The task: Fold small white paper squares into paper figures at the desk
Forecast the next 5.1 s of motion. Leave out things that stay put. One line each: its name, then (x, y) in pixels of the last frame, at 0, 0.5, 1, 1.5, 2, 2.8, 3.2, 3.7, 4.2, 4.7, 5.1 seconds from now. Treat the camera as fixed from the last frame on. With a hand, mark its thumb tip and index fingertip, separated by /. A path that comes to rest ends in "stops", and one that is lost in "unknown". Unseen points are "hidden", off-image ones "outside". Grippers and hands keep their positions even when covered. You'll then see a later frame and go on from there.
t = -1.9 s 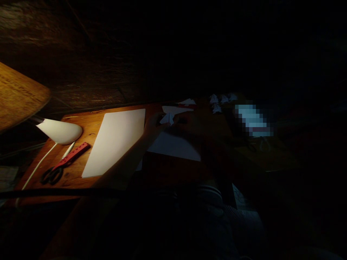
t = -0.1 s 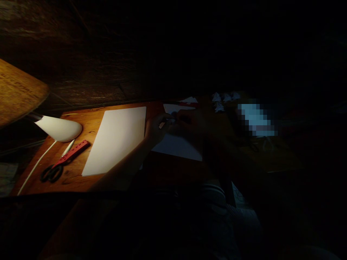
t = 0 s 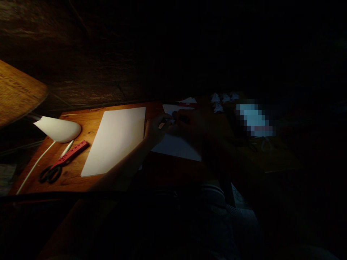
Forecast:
right hand: (177, 122)/(176, 124) (176, 121)/(176, 122) (177, 120)/(177, 122) (175, 119)/(177, 122) (174, 118)/(178, 121) (177, 122)/(178, 123) (177, 122)/(177, 124) (175, 120)/(176, 114) (175, 116)/(175, 115) (178, 119)/(177, 122) (179, 120)/(177, 122)

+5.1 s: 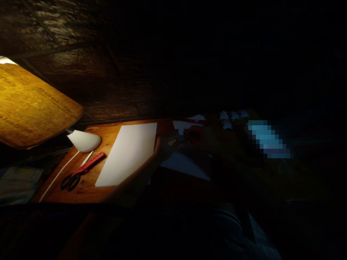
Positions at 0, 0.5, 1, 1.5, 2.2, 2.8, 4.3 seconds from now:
left hand: (183, 140)/(184, 139) (181, 139)/(185, 137) (181, 138)/(185, 134) (180, 133)/(179, 130) (180, 137)/(182, 133) (180, 138)/(181, 137) (174, 131)/(177, 128)
right hand: (188, 137)/(186, 139) (189, 139)/(185, 140) (186, 138)/(185, 138) (177, 133)/(181, 139) (181, 135)/(186, 141) stops

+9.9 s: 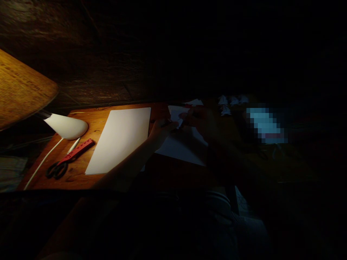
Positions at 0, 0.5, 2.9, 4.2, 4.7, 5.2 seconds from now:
small folded white paper figure: (179, 123) (179, 125) (174, 121) stops
right hand: (178, 112)/(188, 122) (176, 115)/(185, 123) (175, 119)/(184, 124) (179, 117)/(184, 116) (178, 119)/(182, 119) (177, 123)/(175, 124)

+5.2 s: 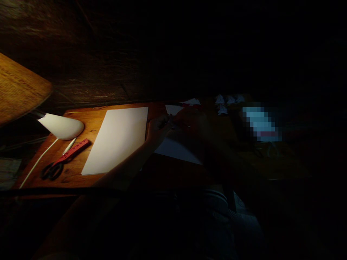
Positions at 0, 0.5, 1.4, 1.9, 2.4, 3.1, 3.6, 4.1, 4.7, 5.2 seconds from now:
left hand: (177, 121)/(171, 127) (176, 122)/(172, 126) (176, 120)/(170, 127) (172, 121)/(172, 126) (169, 115)/(168, 122) (169, 114)/(168, 121) (171, 114)/(169, 121) (173, 115)/(170, 123) (172, 115)/(168, 124) (170, 114)/(168, 121)
right hand: (174, 123)/(172, 123) (173, 121)/(173, 115) (172, 119)/(175, 123) (176, 121)/(171, 123) (178, 122)/(169, 122) (175, 122)/(173, 119) (178, 111)/(178, 115) (174, 116)/(179, 122) (170, 117)/(179, 123) (173, 117)/(181, 124)

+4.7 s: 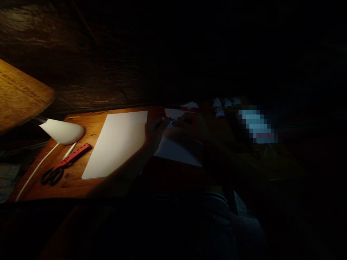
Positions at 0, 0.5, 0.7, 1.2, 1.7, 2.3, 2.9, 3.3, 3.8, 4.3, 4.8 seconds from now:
small folded white paper figure: (170, 123) (171, 125) (171, 123) (173, 124) (174, 125) (174, 128) (176, 125) stops
left hand: (171, 119)/(167, 127) (168, 118)/(167, 125) (165, 115)/(166, 124) (170, 122)/(171, 124) (170, 123)/(167, 124) (171, 125)/(172, 123) (176, 126)/(173, 123) (176, 127)/(173, 124) (176, 128)/(174, 125) (170, 120)/(170, 122) (177, 126)/(174, 131)
right hand: (169, 120)/(178, 126) (172, 120)/(180, 127) (174, 119)/(181, 126) (175, 118)/(180, 126) (170, 124)/(176, 125) (172, 122)/(178, 126) (175, 119)/(178, 125) (175, 118)/(178, 125) stops

